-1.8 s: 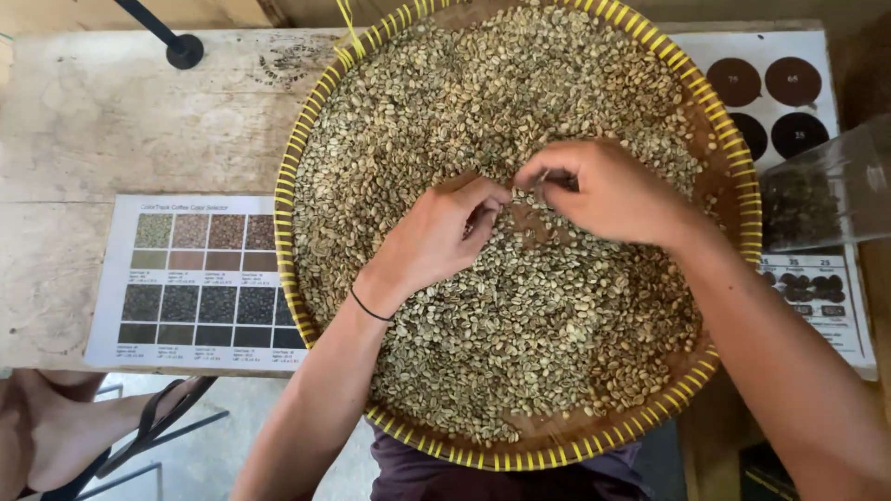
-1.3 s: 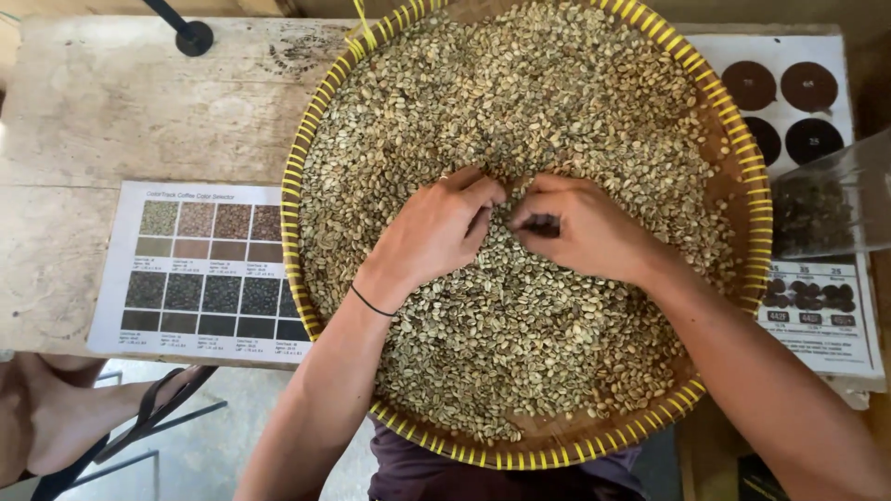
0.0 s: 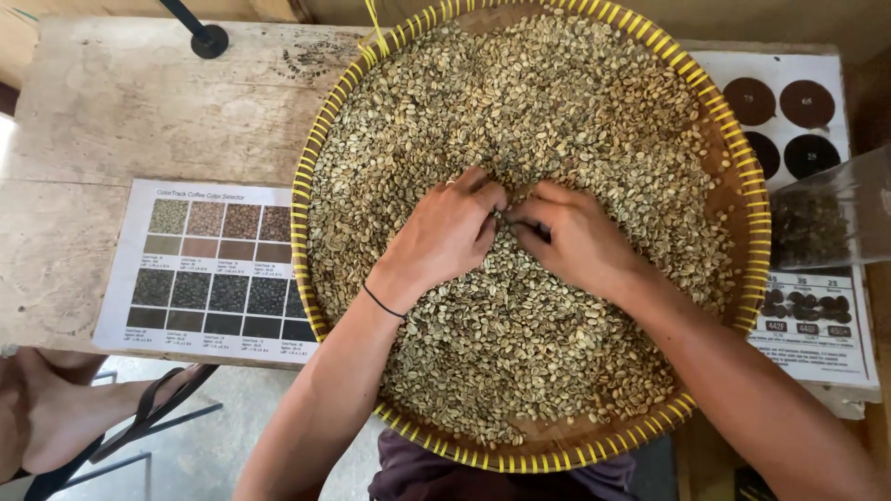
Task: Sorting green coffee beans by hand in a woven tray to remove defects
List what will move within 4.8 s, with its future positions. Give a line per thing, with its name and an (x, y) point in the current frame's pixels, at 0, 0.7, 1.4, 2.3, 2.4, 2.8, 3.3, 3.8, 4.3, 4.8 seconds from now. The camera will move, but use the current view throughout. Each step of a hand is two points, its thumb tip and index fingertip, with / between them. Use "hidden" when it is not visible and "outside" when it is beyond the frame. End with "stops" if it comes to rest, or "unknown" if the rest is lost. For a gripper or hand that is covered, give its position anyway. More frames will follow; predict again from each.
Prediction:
left hand: (486, 228)/(499, 213) (504, 233)/(508, 229) (510, 229)/(509, 233) (491, 174)/(502, 178) (487, 174)/(504, 175) (468, 167)/(488, 163) (501, 232)/(515, 229) (495, 234)/(500, 236) (493, 195)/(501, 198) (495, 199)/(502, 199)
right hand: (519, 233)/(515, 227) (542, 213)/(531, 215) (558, 192)/(556, 187) (529, 248)/(523, 238) (529, 250)/(523, 243) (516, 256)/(516, 241) (575, 211)/(549, 213) (554, 233)/(546, 227) (553, 255)/(544, 238) (570, 228)/(556, 226)

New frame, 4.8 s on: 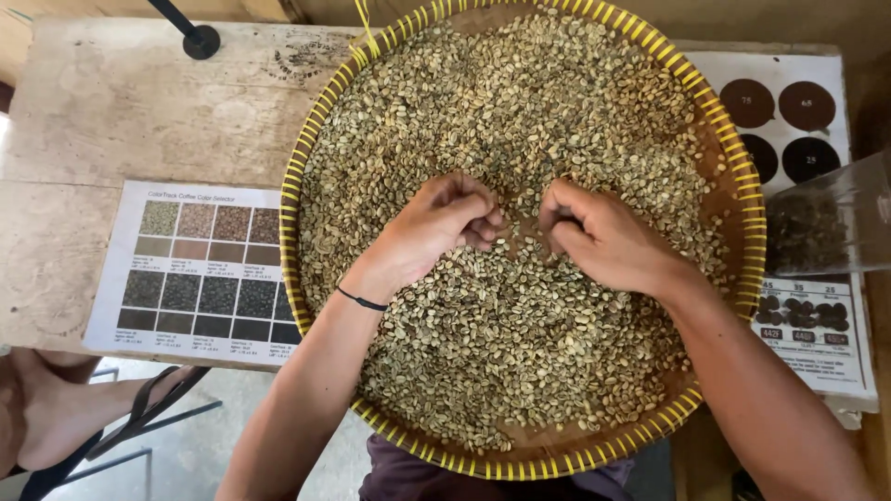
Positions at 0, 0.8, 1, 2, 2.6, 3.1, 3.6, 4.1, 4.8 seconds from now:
left hand: (486, 206)/(493, 206) (482, 228)/(495, 229) (493, 262)/(501, 251) (475, 267)/(484, 255) (462, 241)/(470, 234) (460, 275)/(468, 270) (460, 224)/(464, 214) (472, 240)/(479, 233) (489, 241)/(494, 233)
right hand: (563, 235)/(549, 233) (548, 253)/(537, 237) (556, 232)/(543, 227) (500, 285)/(494, 282) (505, 287)/(499, 280) (523, 247)/(504, 251) (519, 246)/(513, 235) (541, 222)/(517, 223) (532, 222)/(523, 211)

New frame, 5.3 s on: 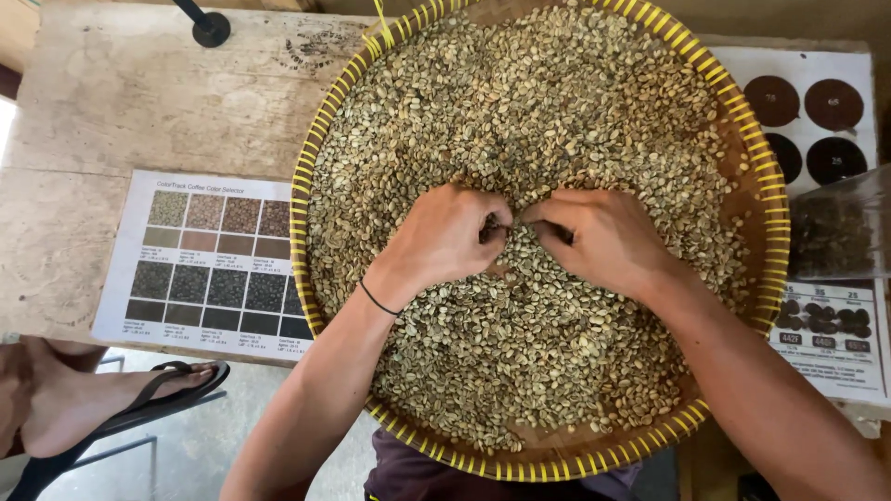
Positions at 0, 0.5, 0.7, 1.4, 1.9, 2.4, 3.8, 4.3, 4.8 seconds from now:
left hand: (501, 237)/(504, 228) (503, 234)/(507, 235) (495, 219)/(499, 218) (493, 230)/(499, 233) (482, 162)/(501, 172) (455, 151)/(481, 153) (441, 167)/(457, 155) (467, 164)/(492, 168) (497, 182)/(504, 181)
right hand: (541, 229)/(528, 219) (538, 231)/(527, 222) (530, 234)/(526, 224) (539, 235)/(532, 227) (588, 176)/(573, 191) (547, 218)/(542, 209) (502, 169)/(496, 156) (521, 156)/(497, 141) (528, 196)/(519, 186)

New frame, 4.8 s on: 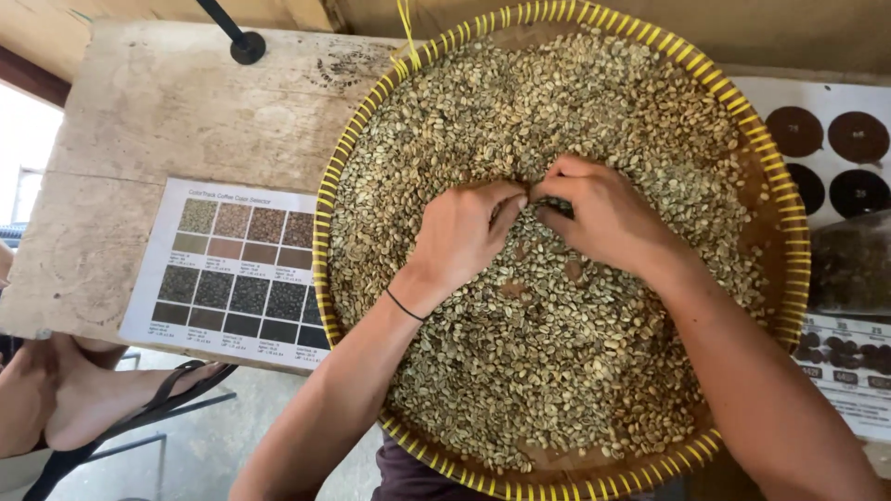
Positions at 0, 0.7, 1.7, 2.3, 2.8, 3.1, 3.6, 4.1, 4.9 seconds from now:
left hand: (518, 205)/(524, 204) (512, 221)/(513, 216) (478, 167)/(499, 198) (468, 157)/(487, 186) (508, 206)/(513, 202) (503, 206)/(511, 198) (509, 214)/(514, 212) (499, 208)/(504, 207) (509, 181)/(522, 182)
right hand: (546, 219)/(538, 209) (537, 218)/(532, 208) (586, 161)/(557, 150) (553, 311)/(518, 307) (568, 185)/(555, 182) (552, 195)/(547, 189) (567, 186)/(559, 168) (550, 194)/(547, 187) (539, 195)/(520, 194)

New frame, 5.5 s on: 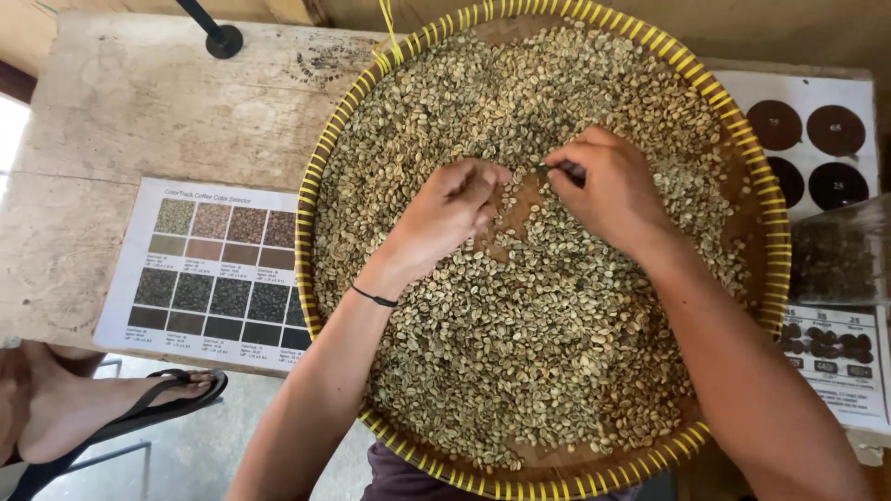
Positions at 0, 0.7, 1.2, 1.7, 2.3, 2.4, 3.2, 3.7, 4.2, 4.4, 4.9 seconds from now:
left hand: (488, 174)/(512, 194) (493, 190)/(513, 198) (487, 201)/(495, 196) (483, 212)/(490, 211) (488, 234)/(491, 226) (488, 235)/(494, 230) (477, 174)/(486, 182) (476, 176)/(490, 192) (480, 224)/(485, 224) (507, 262)/(513, 250) (513, 255)/(521, 251)
right hand: (558, 181)/(553, 171) (545, 175)/(550, 173) (562, 178)/(558, 175) (555, 181)/(548, 174) (555, 167)/(556, 169) (560, 162)/(559, 157) (569, 161)/(564, 170) (540, 180)/(542, 187) (547, 213)/(526, 213) (551, 231)/(532, 238) (568, 281)/(558, 259)

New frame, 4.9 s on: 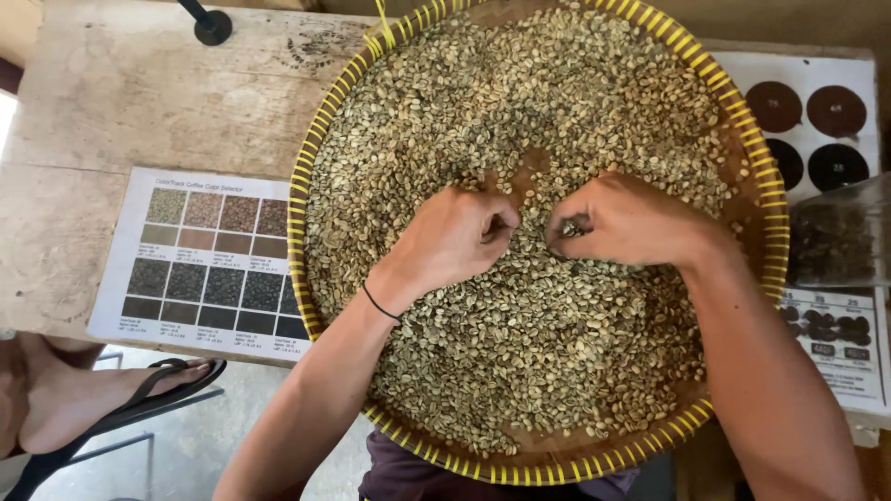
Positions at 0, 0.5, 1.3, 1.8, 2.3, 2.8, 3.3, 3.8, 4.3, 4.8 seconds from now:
handful of dark defective coffee beans: hidden hidden (489, 201) (519, 200) hidden hidden hidden hidden hidden hidden
left hand: (506, 238)/(514, 234) (507, 244)/(514, 238) (490, 176)/(505, 174) (493, 156)/(540, 161) (781, 296)/(716, 167) (655, 276)/(660, 202) (567, 250)/(574, 202) (512, 215)/(505, 156) (487, 157)/(456, 113) (477, 144)/(458, 121)
right hand: (562, 263)/(551, 241) (560, 206)/(551, 199) (554, 146)/(536, 161) (631, 126)/(602, 121) (638, 195)/(566, 193) (807, 252)/(815, 317) outside (666, 156)/(673, 115) (541, 160)/(547, 89) (467, 329)/(450, 245)

